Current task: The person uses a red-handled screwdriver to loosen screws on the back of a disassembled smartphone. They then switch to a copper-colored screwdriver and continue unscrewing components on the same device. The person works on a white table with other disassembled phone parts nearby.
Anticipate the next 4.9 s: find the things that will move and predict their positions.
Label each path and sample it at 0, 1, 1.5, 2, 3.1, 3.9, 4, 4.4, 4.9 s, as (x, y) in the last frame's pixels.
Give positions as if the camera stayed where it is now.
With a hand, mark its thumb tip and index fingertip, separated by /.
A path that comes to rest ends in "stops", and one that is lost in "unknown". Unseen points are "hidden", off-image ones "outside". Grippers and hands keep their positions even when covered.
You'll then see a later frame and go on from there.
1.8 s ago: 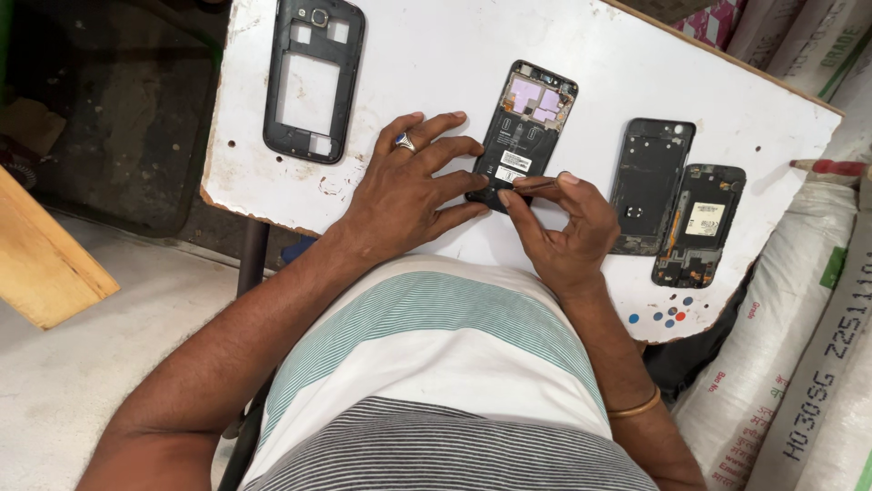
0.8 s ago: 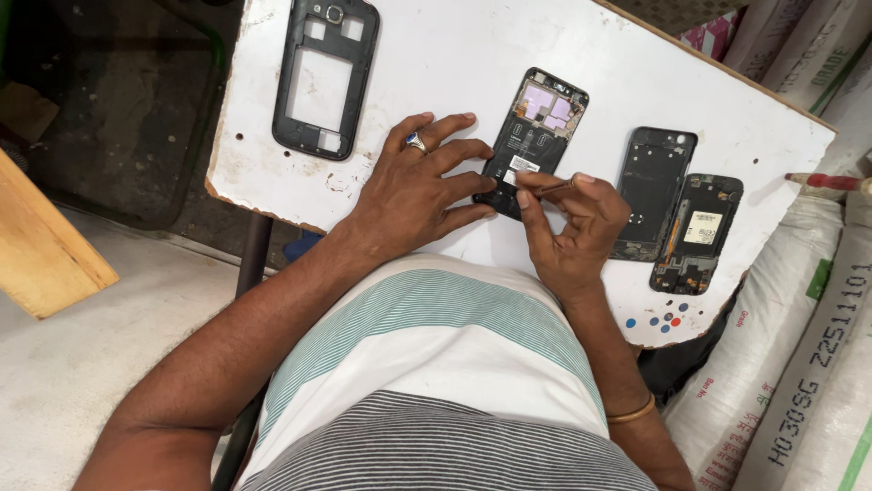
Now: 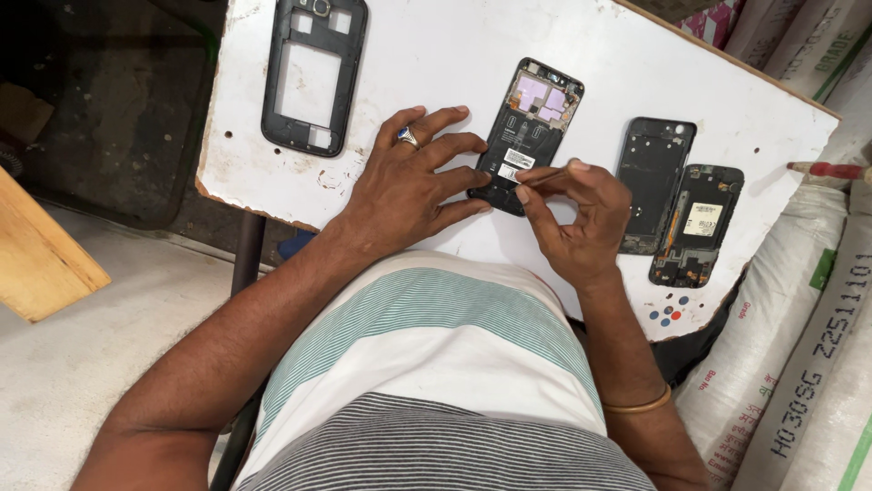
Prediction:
right hand: (521, 190)/(575, 163) (525, 188)/(579, 165) (528, 191)/(585, 167) (535, 186)/(594, 159) (521, 188)/(575, 170) (515, 193)/(571, 173) (517, 187)/(578, 168) (525, 189)/(576, 170) (519, 193)/(569, 171)

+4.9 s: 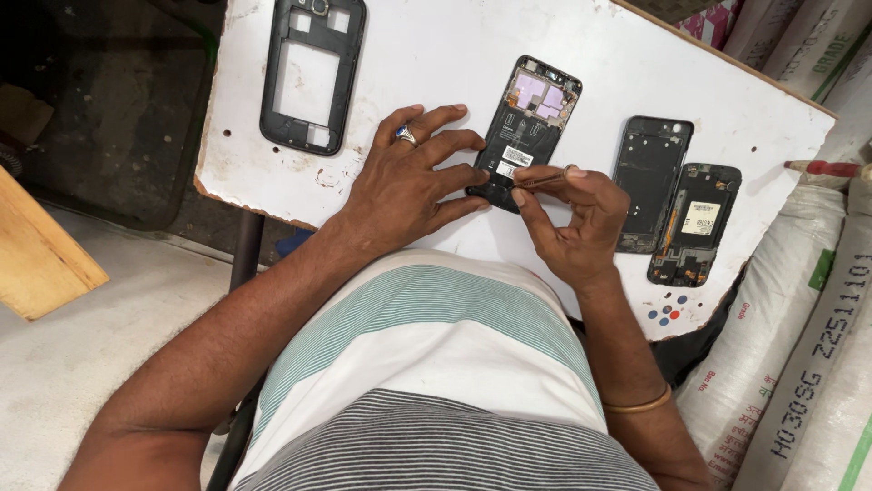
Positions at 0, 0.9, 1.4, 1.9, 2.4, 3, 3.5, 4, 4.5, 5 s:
opened black smartphone with purple pads: (526, 134) (504, 164) (499, 176) (494, 174) (525, 150) (528, 153) (525, 152) (527, 152) (527, 145) (534, 129)
copper-colored precision screwdriver: (541, 181) (512, 198) (529, 222) (545, 211) (611, 220) (622, 245) (524, 231) (528, 210) (605, 192) (590, 197)
left hand: (483, 216)/(473, 191) (490, 232)/(492, 194) (492, 215)/(493, 205) (459, 246)/(458, 200) (488, 223)/(482, 189) (484, 225)/(468, 201) (483, 234)/(475, 202) (484, 234)/(473, 203) (487, 222)/(478, 193) (496, 214)/(488, 186)
right hand: (519, 192)/(570, 170) (519, 203)/(546, 177) (540, 192)/(560, 183) (549, 222)/(558, 212) (630, 227)/(625, 222) (630, 224)/(606, 230) (528, 228)/(508, 197) (535, 208)/(516, 174) (613, 190)/(597, 179) (568, 195)/(628, 165)

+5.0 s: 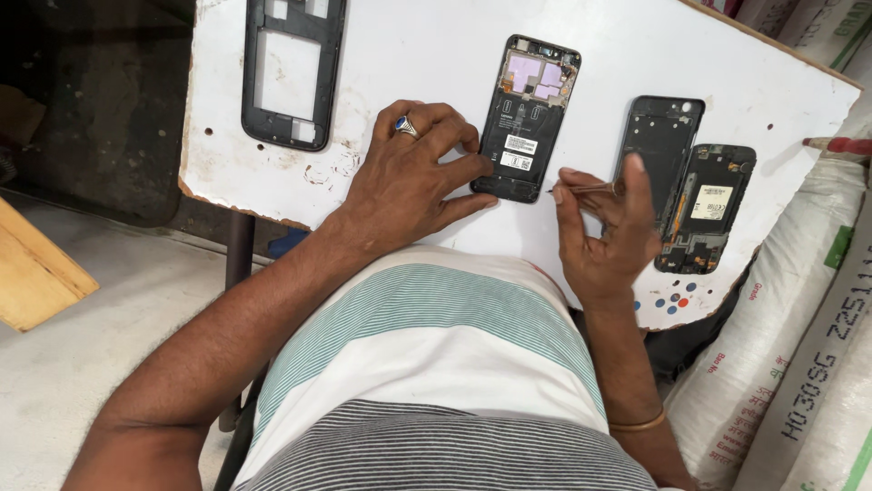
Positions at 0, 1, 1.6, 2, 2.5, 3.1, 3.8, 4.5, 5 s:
copper-colored precision screwdriver: (586, 190) (568, 166) (541, 179) (549, 177) (551, 174) (545, 175) (547, 174) (540, 176) (547, 175)
right hand: (563, 187)/(625, 155) (553, 172)/(615, 135) (526, 184)/(563, 161) (531, 183)/(569, 151) (528, 176)/(575, 146) (529, 182)/(561, 145) (529, 182)/(569, 144) (525, 183)/(557, 149) (523, 178)/(566, 143)

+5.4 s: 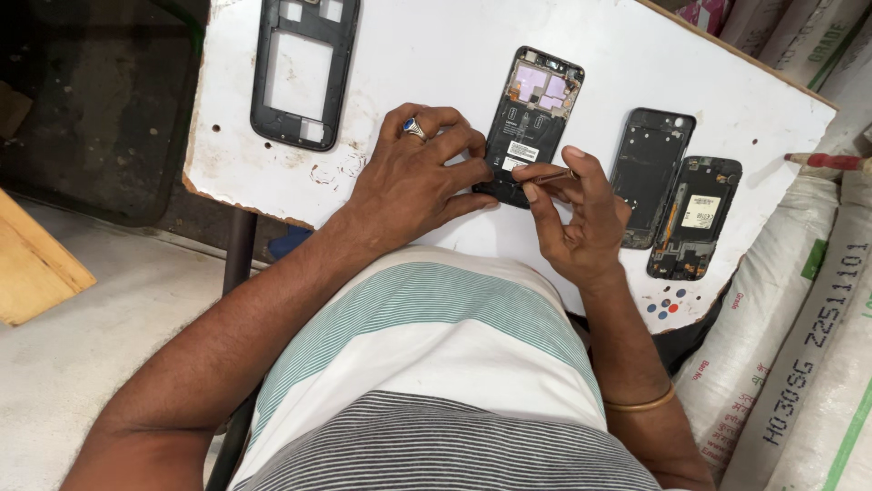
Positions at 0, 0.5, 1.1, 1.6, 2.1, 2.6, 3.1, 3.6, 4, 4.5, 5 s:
right hand: (530, 185)/(567, 145) (522, 181)/(584, 160) (530, 185)/(580, 165) (527, 179)/(587, 158) (526, 186)/(578, 168) (532, 184)/(585, 161) (535, 183)/(594, 161) (536, 182)/(599, 159) (525, 186)/(587, 160) (534, 187)/(590, 168) (534, 187)/(591, 167)

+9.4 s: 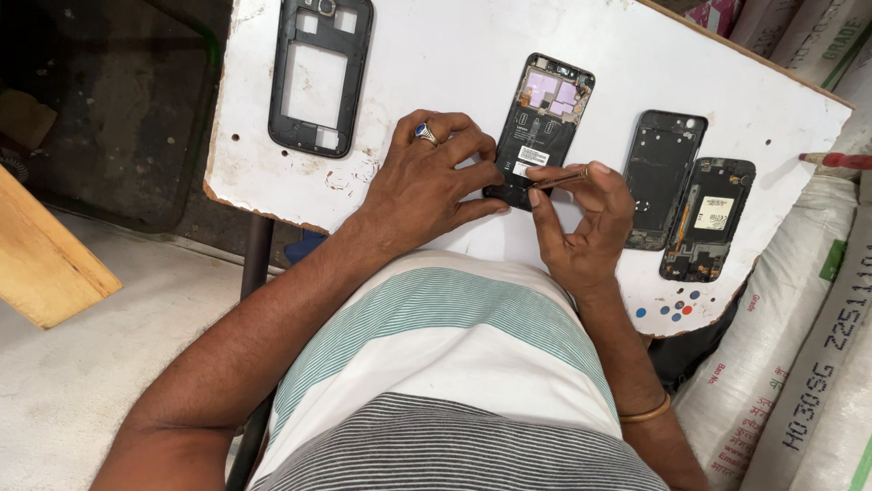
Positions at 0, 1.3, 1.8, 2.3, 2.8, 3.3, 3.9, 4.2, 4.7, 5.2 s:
copper-colored precision screwdriver: (559, 180) (574, 181) (580, 179) (578, 183) (574, 182) (601, 171) (609, 157) (636, 159) (573, 173) (567, 170)
left hand: (501, 216)/(489, 189) (499, 216)/(488, 185) (501, 215)/(490, 186) (501, 214)/(490, 185) (502, 213)/(491, 184) (502, 215)/(493, 184) (540, 181)/(533, 164) (544, 151)/(548, 130) (501, 212)/(499, 178) (498, 209)/(493, 180)
right hand: (533, 193)/(590, 164) (545, 192)/(607, 165) (548, 189)/(615, 164) (547, 191)/(611, 168) (546, 191)/(608, 168) (570, 177)/(641, 162) (580, 164)/(662, 148) (597, 163)/(684, 152) (546, 182)/(618, 152) (540, 182)/(605, 151)

